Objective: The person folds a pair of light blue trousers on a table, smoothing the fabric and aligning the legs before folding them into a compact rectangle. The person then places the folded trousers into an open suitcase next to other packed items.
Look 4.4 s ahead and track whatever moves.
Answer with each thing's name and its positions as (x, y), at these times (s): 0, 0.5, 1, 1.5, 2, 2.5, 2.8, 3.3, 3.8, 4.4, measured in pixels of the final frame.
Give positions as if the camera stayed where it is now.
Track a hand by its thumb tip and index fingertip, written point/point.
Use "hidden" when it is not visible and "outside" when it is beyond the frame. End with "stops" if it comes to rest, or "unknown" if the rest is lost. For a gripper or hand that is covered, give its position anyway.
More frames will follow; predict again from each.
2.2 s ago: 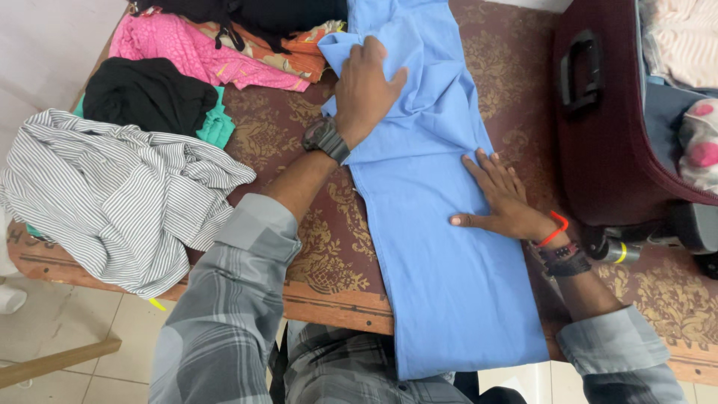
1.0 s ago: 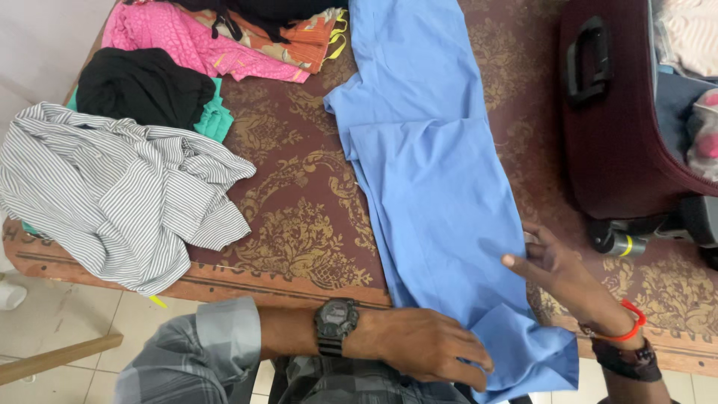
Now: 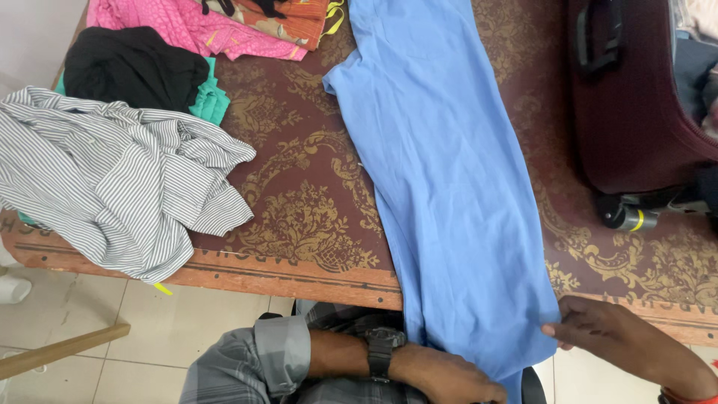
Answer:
light blue trousers: (447, 180) (449, 168) (433, 131) (439, 208) (442, 222) (437, 212) (431, 205) (423, 200) (427, 201) (431, 202)
left hand: outside (403, 91)/(395, 73) (371, 44)/(350, 40) (377, 194)/(347, 194) (389, 47)/(382, 37) (400, 121)/(408, 102) (388, 143)/(388, 134) (399, 153)/(398, 145) (407, 37)/(404, 25) (399, 84)/(384, 79)
right hand: (548, 326)/(554, 323) (494, 166)/(506, 137) (457, 67)/(476, 70) (474, 213)/(499, 208) (439, 73)/(456, 64) (456, 58)/(447, 64) (414, 51)/(420, 43) (414, 42)/(415, 43) (432, 23)/(409, 45) (433, 38)/(424, 40)

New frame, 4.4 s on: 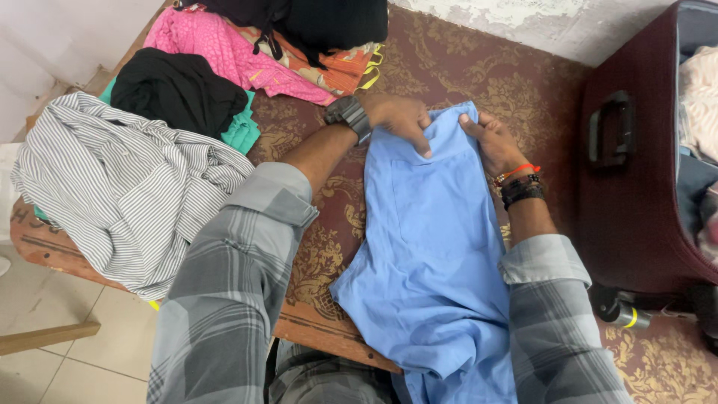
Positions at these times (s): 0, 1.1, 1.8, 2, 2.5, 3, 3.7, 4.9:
light blue trousers: (434, 272) (430, 250) (430, 247) (435, 241) (430, 228) (441, 181) (445, 206) (438, 223)
left hand: (424, 154)/(410, 144) (390, 96)/(377, 77) (409, 143)/(399, 98) (410, 134)/(400, 90) (424, 212)/(415, 147) (430, 126)/(431, 75) (403, 123)/(398, 94) (382, 188)/(367, 199)
right hand: (463, 118)/(454, 117) (481, 94)/(479, 101) (442, 164)/(458, 124) (470, 154)/(488, 122) (431, 224)/(443, 174) (433, 145)/(452, 101) (474, 170)/(499, 139) (492, 195)/(505, 196)

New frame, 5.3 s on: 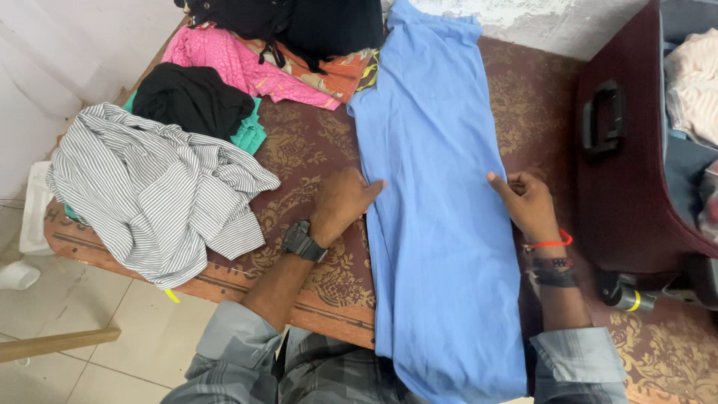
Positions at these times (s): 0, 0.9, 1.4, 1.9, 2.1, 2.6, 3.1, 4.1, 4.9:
left hand: (382, 183)/(362, 202) (380, 180)/(367, 191) (391, 203)/(375, 205) (389, 211)/(373, 232) (393, 210)/(383, 225) (386, 183)/(381, 185) (375, 181)/(373, 180) (383, 210)/(376, 221) (385, 239)/(381, 249)
right hand: (492, 177)/(497, 185) (492, 183)/(485, 196) (488, 188)/(485, 200) (496, 181)/(486, 194) (510, 171)/(492, 181) (498, 138)/(490, 153) (502, 146)/(500, 162) (497, 215)/(495, 222) (498, 260)/(491, 266)

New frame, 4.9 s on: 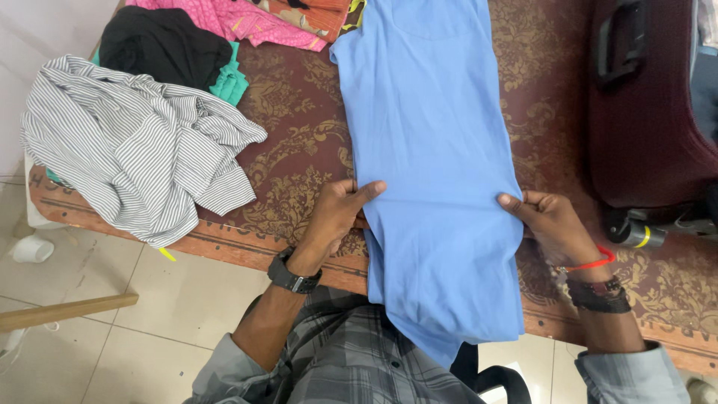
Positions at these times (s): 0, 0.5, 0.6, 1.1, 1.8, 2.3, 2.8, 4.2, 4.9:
light blue trousers: (434, 157) (436, 155) (435, 151) (434, 163) (429, 192) (426, 199) (427, 208) (426, 207) (421, 202)
left hand: (382, 184)/(379, 197) (375, 160)/(379, 168) (376, 143)/(378, 153) (380, 182)/(382, 189) (373, 288)/(376, 285) (380, 331)/(391, 306) (370, 336)/(379, 316) (374, 364)/(374, 357) (387, 373)/(383, 326)
right hand: (503, 200)/(496, 208) (500, 179)/(492, 189) (499, 163)/(492, 173) (487, 205)/(490, 218) (502, 304)/(493, 297) (511, 331)/(500, 320) (495, 367)/(488, 338) (477, 383)/(473, 371) (459, 381)/(464, 357)

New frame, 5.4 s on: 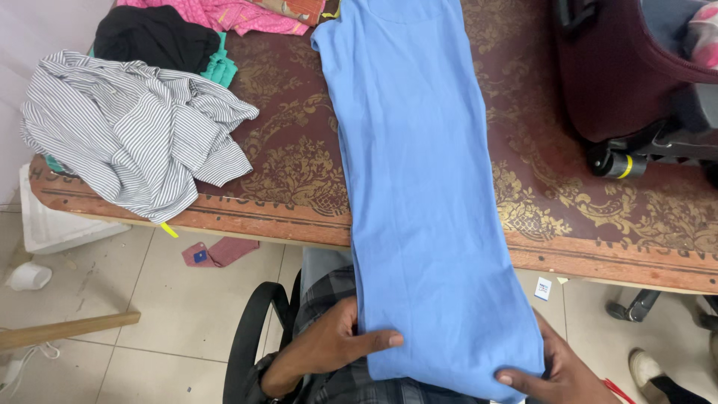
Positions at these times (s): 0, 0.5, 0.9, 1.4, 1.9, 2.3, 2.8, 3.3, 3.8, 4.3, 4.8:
light blue trousers: (415, 163) (421, 160) (408, 135) (415, 110) (409, 77) (409, 63) (406, 65) (406, 71) (407, 135) (407, 140) (408, 119)
left hand: (395, 342)/(400, 306) (349, 350)/(371, 312) (371, 302)/(387, 290) (357, 127)/(365, 117) (370, 69)/(361, 84) (377, 7)/(376, 16) outside/(369, 8) (373, 104)/(355, 103) (364, 183)/(357, 180) (382, 39)/(381, 57) outside
right hand: (502, 371)/(509, 316) (557, 381)/(531, 367) (517, 335)/(503, 292) (515, 148)/(505, 140) (455, 66)/(469, 87) (452, 6)/(452, 13) outside/(450, 10) (471, 96)/(487, 84) (472, 189)/(490, 172) (453, 44)/(457, 46) outside

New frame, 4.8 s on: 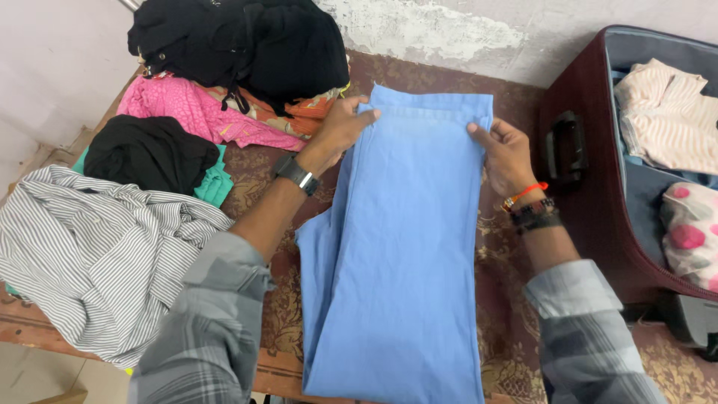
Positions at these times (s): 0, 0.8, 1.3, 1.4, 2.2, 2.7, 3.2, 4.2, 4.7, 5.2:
light blue trousers: (401, 247) (400, 236) (398, 230) (400, 225) (402, 218) (400, 228) (390, 234) (386, 227) (385, 232) (387, 232)
left hand: (379, 114)/(376, 106) (368, 111)/(358, 99) (368, 94)/(361, 90) (368, 88)/(360, 84) (394, 203)/(388, 154) (337, 226)/(321, 193) (318, 219)/(296, 210) (310, 220)/(286, 207) (337, 242)/(333, 228) (344, 258)/(341, 239)
right hand: (472, 127)/(470, 128) (452, 129)/(465, 111) (457, 111)/(465, 111) (460, 104)/(466, 104) (434, 221)/(441, 175) (445, 284)/(451, 234) (355, 236)/(329, 230) (355, 227)/(346, 223) (361, 227)/(350, 221) (351, 218)/(341, 218)

